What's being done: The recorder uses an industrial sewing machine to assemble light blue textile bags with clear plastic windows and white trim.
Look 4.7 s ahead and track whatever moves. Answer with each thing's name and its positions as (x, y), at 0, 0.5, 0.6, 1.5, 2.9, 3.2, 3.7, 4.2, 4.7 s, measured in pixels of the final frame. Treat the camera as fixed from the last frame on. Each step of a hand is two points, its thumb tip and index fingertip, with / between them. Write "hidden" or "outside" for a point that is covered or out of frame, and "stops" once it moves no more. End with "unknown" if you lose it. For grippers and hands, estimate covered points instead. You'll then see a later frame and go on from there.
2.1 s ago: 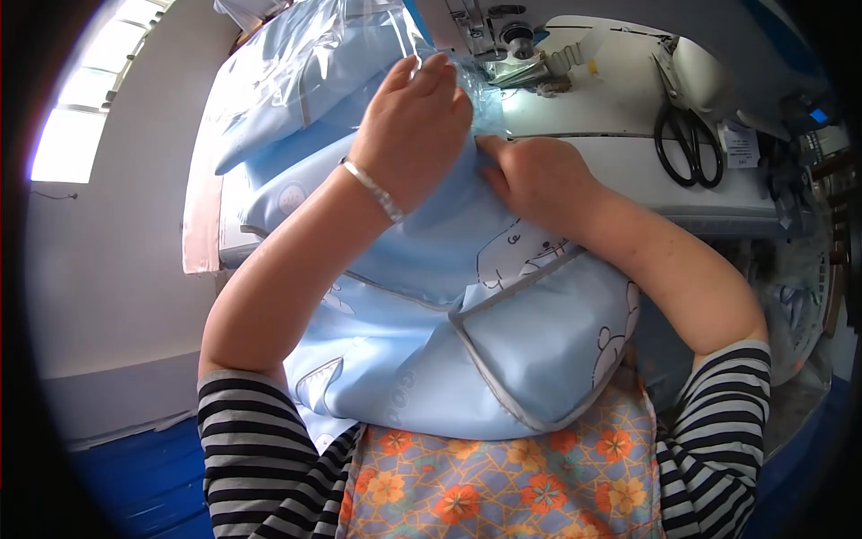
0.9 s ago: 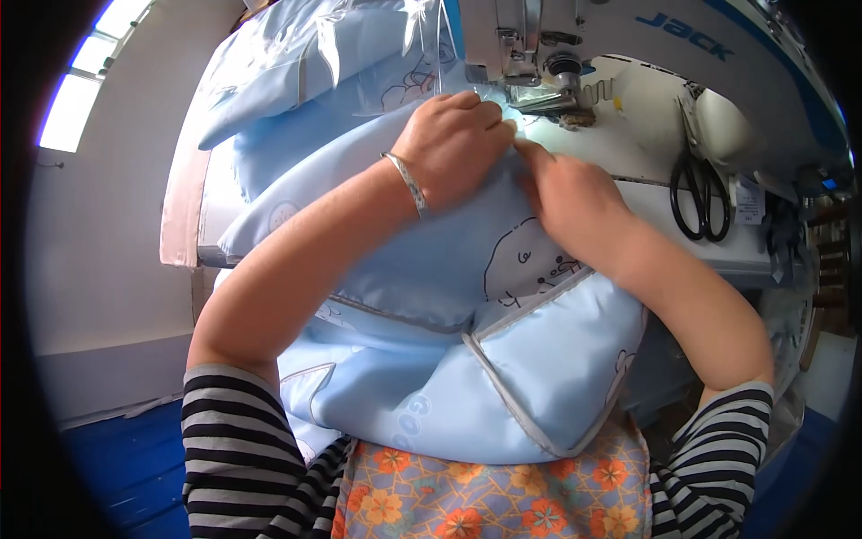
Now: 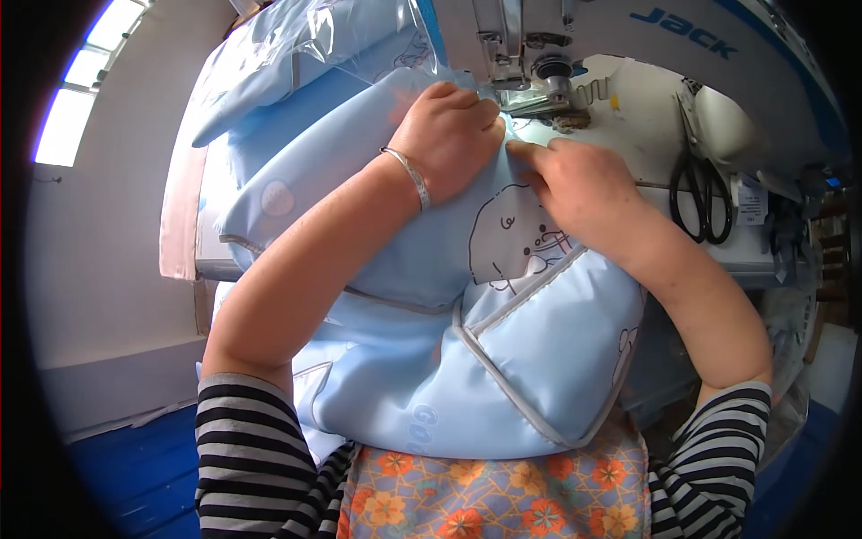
light blue bear-print bag with clear plastic window: (418, 249) (406, 241) (408, 240) (392, 222) (387, 247) (389, 239) (382, 231) (347, 207) (311, 148)
left hand: (481, 140)/(490, 127) (472, 131)/(478, 120) (468, 124)/(474, 113) (456, 117)/(474, 103) (488, 150)/(491, 133) (486, 133)/(486, 132) (483, 135)/(493, 133) (344, 218)/(342, 195) (299, 66)/(303, 56)
right hand: (537, 178)/(519, 154) (520, 167)/(508, 141) (517, 167)/(507, 140) (501, 166)/(500, 135) (500, 169)/(509, 171) (505, 162)/(509, 159) (488, 164)/(497, 158) (496, 161)/(502, 142) (434, 229)/(413, 184)

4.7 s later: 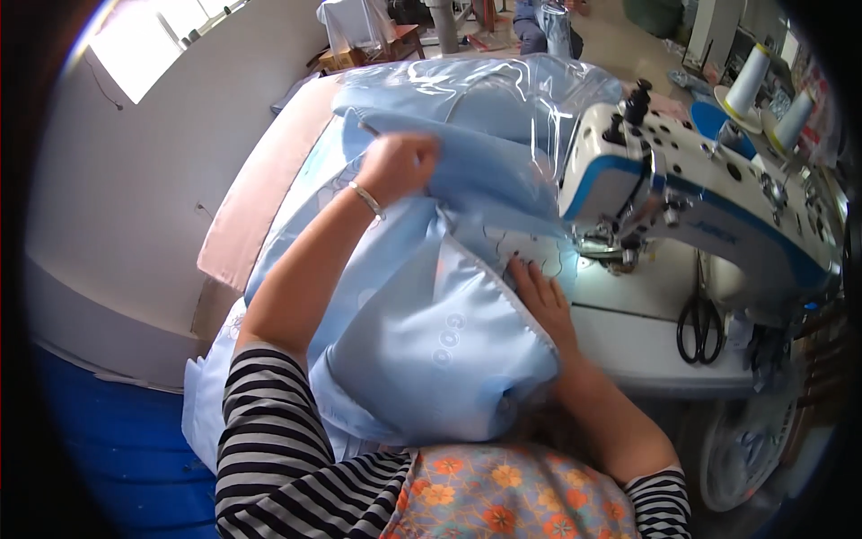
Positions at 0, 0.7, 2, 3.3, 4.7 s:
light blue bear-print bag with clear plastic window: (418, 229) (439, 213) (457, 368) (435, 263) (433, 216)
left hand: (421, 150)/(426, 143) (416, 71)/(419, 72) (633, 325)/(618, 294) (567, 320)/(557, 311) (462, 286)/(491, 259)
right hand: (501, 326)/(495, 287) (493, 326)/(495, 282) (540, 400)/(534, 404) (566, 354)/(555, 340) (734, 351)/(748, 351)

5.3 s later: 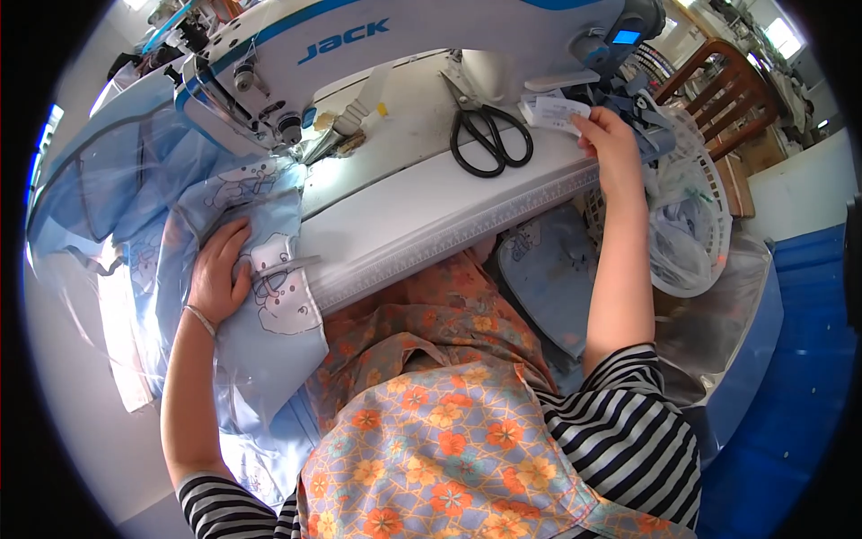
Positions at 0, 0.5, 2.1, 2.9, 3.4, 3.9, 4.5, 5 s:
light blue bear-print bag with clear plastic window: (182, 222) (183, 261) (211, 223) (228, 234) (228, 234) (225, 233) (224, 232) (245, 245)
white printed care label: (560, 113) (537, 108) (303, 249) hidden hidden hidden hidden hidden
pale blue ribbon strip: hidden hidden hidden hidden hidden (689, 210) (717, 209) (716, 201)
left hand: (240, 265)/(246, 229) (247, 269)/(248, 233) (287, 263)/(287, 264) (292, 282)/(292, 280) (290, 278)/(290, 277) (292, 277)/(291, 274) (297, 280)/(293, 274) (374, 284)/(381, 259)
right hand: (571, 117)/(574, 117) (530, 122)/(540, 113) (315, 320)/(298, 302) (669, 211)/(668, 212) (703, 206)/(699, 206) (696, 204)/(691, 204) (719, 210)/(714, 214) (720, 191)/(712, 185)

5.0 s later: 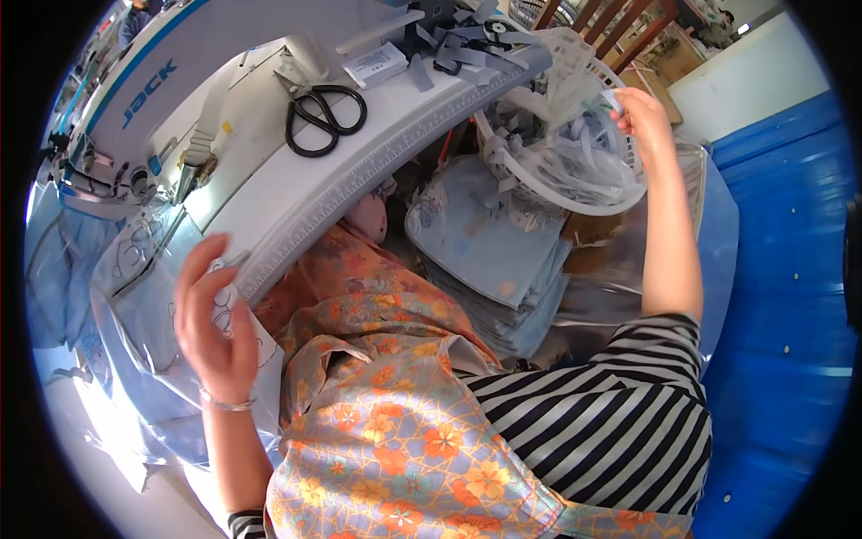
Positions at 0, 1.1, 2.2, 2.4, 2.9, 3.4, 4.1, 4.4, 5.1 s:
light blue bear-print bag with clear plastic window: (124, 296) (124, 296) (113, 387) (113, 349) (109, 327) (115, 332) (111, 329) (119, 334) (126, 360)
pale blue ribbon strip: (613, 102) (198, 244) (261, 368) (271, 334) (185, 311) (203, 321) (212, 292) (219, 302) hidden
left hand: (237, 296)/(233, 270) (196, 264)/(219, 266) (204, 292)/(198, 280) (160, 287)/(153, 276) (154, 277)/(151, 268) (176, 230)/(183, 225) (179, 224)/(179, 224) (180, 222)/(177, 221) (143, 297)/(131, 277)
right hand: (614, 90)/(604, 88) (172, 206)/(185, 233) (116, 270)/(115, 275) (183, 316)/(179, 311) (227, 337)/(195, 337) (261, 334)/(217, 326) (191, 289)/(175, 285) (202, 271)/(187, 265) (207, 235)/(194, 232)

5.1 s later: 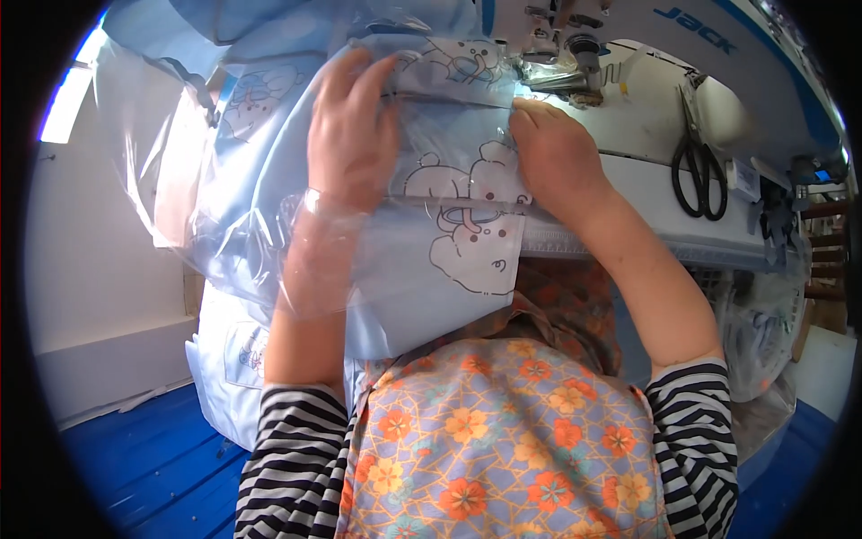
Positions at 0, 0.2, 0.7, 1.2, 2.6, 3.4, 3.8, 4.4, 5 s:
light blue bear-print bag with clear plastic window: (317, 162) (330, 157) (339, 156) (341, 146) (347, 133) (344, 128) (349, 125) (353, 121) (343, 132)
left hand: (404, 121)/(409, 89) (413, 370)/(438, 336) (500, 120)/(512, 111) (504, 135)/(518, 111) (504, 136)/(523, 98) (503, 126)/(520, 96) (501, 121)/(517, 92) (505, 120)/(513, 99) (523, 120)/(519, 109)
right hand: (528, 141)/(517, 124) (520, 141)/(515, 129) (532, 211)/(514, 168) (523, 242)/(505, 215) (559, 105)/(553, 89) (550, 194)/(526, 164) (547, 184)/(525, 159) (547, 190)/(525, 159) (588, 92)/(579, 75)

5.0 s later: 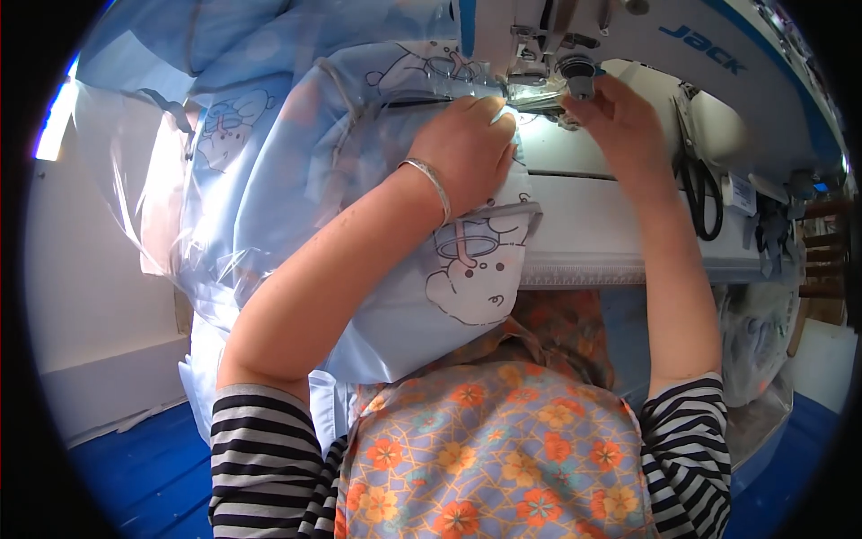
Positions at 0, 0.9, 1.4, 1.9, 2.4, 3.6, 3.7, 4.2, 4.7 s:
light blue bear-print bag with clear plastic window: (317, 168) (314, 164) (316, 165) (317, 171) (313, 168) (316, 162) (314, 163) (315, 156) (303, 135)
left hand: (509, 143)/(505, 130) (495, 139)/(499, 131) (485, 186)/(489, 167) (463, 201)/(476, 178) (499, 185)/(501, 173) (486, 185)/(492, 154) (477, 186)/(490, 165) (496, 175)/(506, 157) (477, 78)/(475, 73)
right hand: (579, 111)/(568, 91) (529, 261)/(503, 234) (519, 262)/(498, 235) (510, 270)/(486, 245) (492, 292)/(460, 271) (485, 297)/(452, 272) (485, 295)/(452, 272) (485, 271)/(445, 257) (496, 257)/(461, 244)

